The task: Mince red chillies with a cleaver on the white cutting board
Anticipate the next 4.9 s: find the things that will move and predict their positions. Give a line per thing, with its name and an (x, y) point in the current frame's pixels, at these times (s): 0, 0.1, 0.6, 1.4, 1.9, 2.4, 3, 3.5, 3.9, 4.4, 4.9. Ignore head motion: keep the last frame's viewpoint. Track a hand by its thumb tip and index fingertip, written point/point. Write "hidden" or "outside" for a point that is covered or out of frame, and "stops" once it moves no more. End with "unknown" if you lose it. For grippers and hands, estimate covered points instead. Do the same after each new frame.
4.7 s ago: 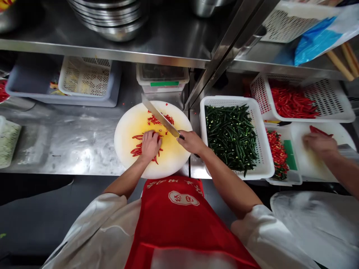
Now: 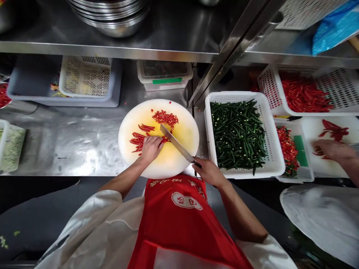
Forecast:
steel cleaver with black handle: (178, 145) (181, 140) (180, 138) (177, 135) (181, 139) (178, 139) (180, 140) (175, 135) (175, 135) (173, 134) (167, 131)
bunch of red chilli strips: (157, 140) (160, 138) (163, 137) (163, 138) (163, 138) (148, 142) (159, 139) stops
left hand: (163, 143)/(164, 139) (166, 140)/(166, 136) (170, 139)/(170, 139) (170, 139)/(170, 139) (169, 138)/(170, 139) (149, 130)/(151, 129) (169, 142)/(169, 143) stops
right hand: (193, 164)/(189, 161) (195, 160)/(191, 158) (195, 158)/(194, 156) (192, 153)/(193, 155) (197, 157)/(199, 160) (196, 155)/(197, 157) (197, 158)/(199, 161) (191, 153)/(194, 156) (191, 154)/(193, 156) (190, 152)/(193, 155) (182, 148)/(184, 149)

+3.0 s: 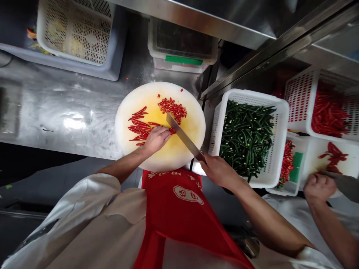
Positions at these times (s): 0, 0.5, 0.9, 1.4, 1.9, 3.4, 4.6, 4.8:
steel cleaver with black handle: (185, 137) (180, 131) (180, 130) (178, 129) (172, 124) (174, 126) (178, 135) (178, 138)
right hand: (199, 160)/(200, 163) (194, 154)/(196, 157) (194, 154)/(195, 157) (194, 153)/(196, 157) (185, 147)/(186, 147) (189, 149)/(191, 146) (193, 158)/(193, 157) (191, 161)/(191, 160)

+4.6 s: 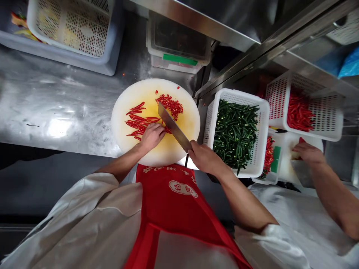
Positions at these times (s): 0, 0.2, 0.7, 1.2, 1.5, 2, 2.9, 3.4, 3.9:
steel cleaver with black handle: (175, 129) (174, 132) (174, 130) (171, 125) (167, 126) (167, 125) (172, 126) stops
bunch of red chilli strips: (158, 127) (157, 127) (156, 127) (156, 127) (154, 125) (152, 124) (142, 129) (143, 129) (147, 129)
left hand: (166, 132)/(165, 133) (165, 131)/(166, 134) (163, 133)/(161, 133) (164, 134)/(163, 133) (162, 133)/(161, 135) (160, 132)/(159, 135) (147, 117)/(148, 113) (146, 134)/(150, 123) (151, 143)/(156, 129)
right hand: (190, 150)/(190, 150) (187, 154)/(187, 153) (188, 153)/(188, 153) (185, 149)/(185, 147) (179, 151)/(179, 150) (177, 151)/(177, 149) (178, 152)/(177, 152) stops

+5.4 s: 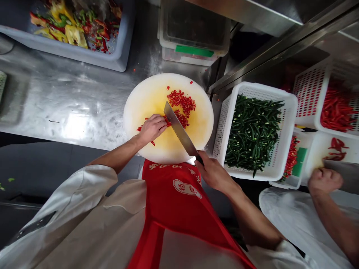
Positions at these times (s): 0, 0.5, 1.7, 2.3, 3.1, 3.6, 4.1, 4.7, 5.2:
steel cleaver with black handle: (181, 131) (173, 119) (178, 123) (173, 114) (170, 111) (163, 111) (173, 123) (167, 120) (162, 114)
right hand: (192, 158)/(190, 154) (186, 149)/(184, 145) (195, 154)/(193, 150) (189, 145)/(187, 141) (186, 140)/(185, 137) (182, 139)/(181, 136) (193, 149)/(192, 148) (187, 146)/(186, 144) (182, 140)/(181, 138)

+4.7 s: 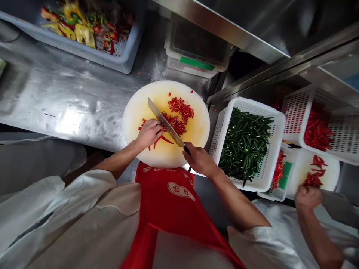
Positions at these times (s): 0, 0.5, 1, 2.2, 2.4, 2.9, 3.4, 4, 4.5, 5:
steel cleaver with black handle: (167, 125) (162, 119) (171, 130) (160, 118) (163, 122) (160, 120) (155, 118) (166, 123) (172, 129) (176, 134)
left hand: (164, 131)/(163, 131) (164, 130)/(164, 130) (163, 130)/(164, 131) (161, 129)/(162, 130) (160, 129)/(160, 130) (158, 129)/(159, 129) (155, 128)/(154, 129) (156, 135)/(153, 129) (163, 137)/(159, 129) (160, 125)/(153, 120)
right hand: (184, 152)/(183, 150) (179, 146)/(179, 143) (192, 159)/(191, 157) (179, 143)/(179, 140) (183, 147)/(183, 144) (178, 143)/(178, 140) (171, 144)/(172, 140) (182, 147)/(183, 146) (185, 153)/(184, 151) (187, 157)/(187, 157)

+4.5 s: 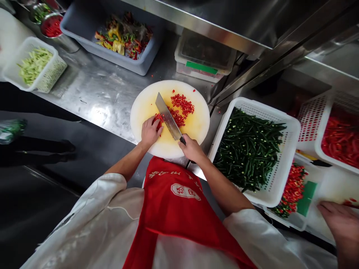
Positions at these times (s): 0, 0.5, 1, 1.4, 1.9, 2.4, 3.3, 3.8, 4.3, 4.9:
steel cleaver with black handle: (169, 118) (173, 123) (178, 121) (170, 127) (169, 129) (167, 124) (165, 116) (164, 116) stops
left hand: (163, 127)/(160, 120) (161, 116)/(156, 112) (163, 122)/(165, 118) (155, 129)/(159, 120) (160, 125)/(162, 124) (160, 125)/(162, 125) stops
right hand: (179, 142)/(179, 142) (181, 147)/(181, 147) (185, 146)/(185, 145) (178, 153)/(178, 148) (173, 156)/(173, 152) (174, 153)/(173, 151) (170, 142)/(170, 142) (170, 142)/(172, 140) (170, 142)/(171, 141) (168, 140)/(169, 140)

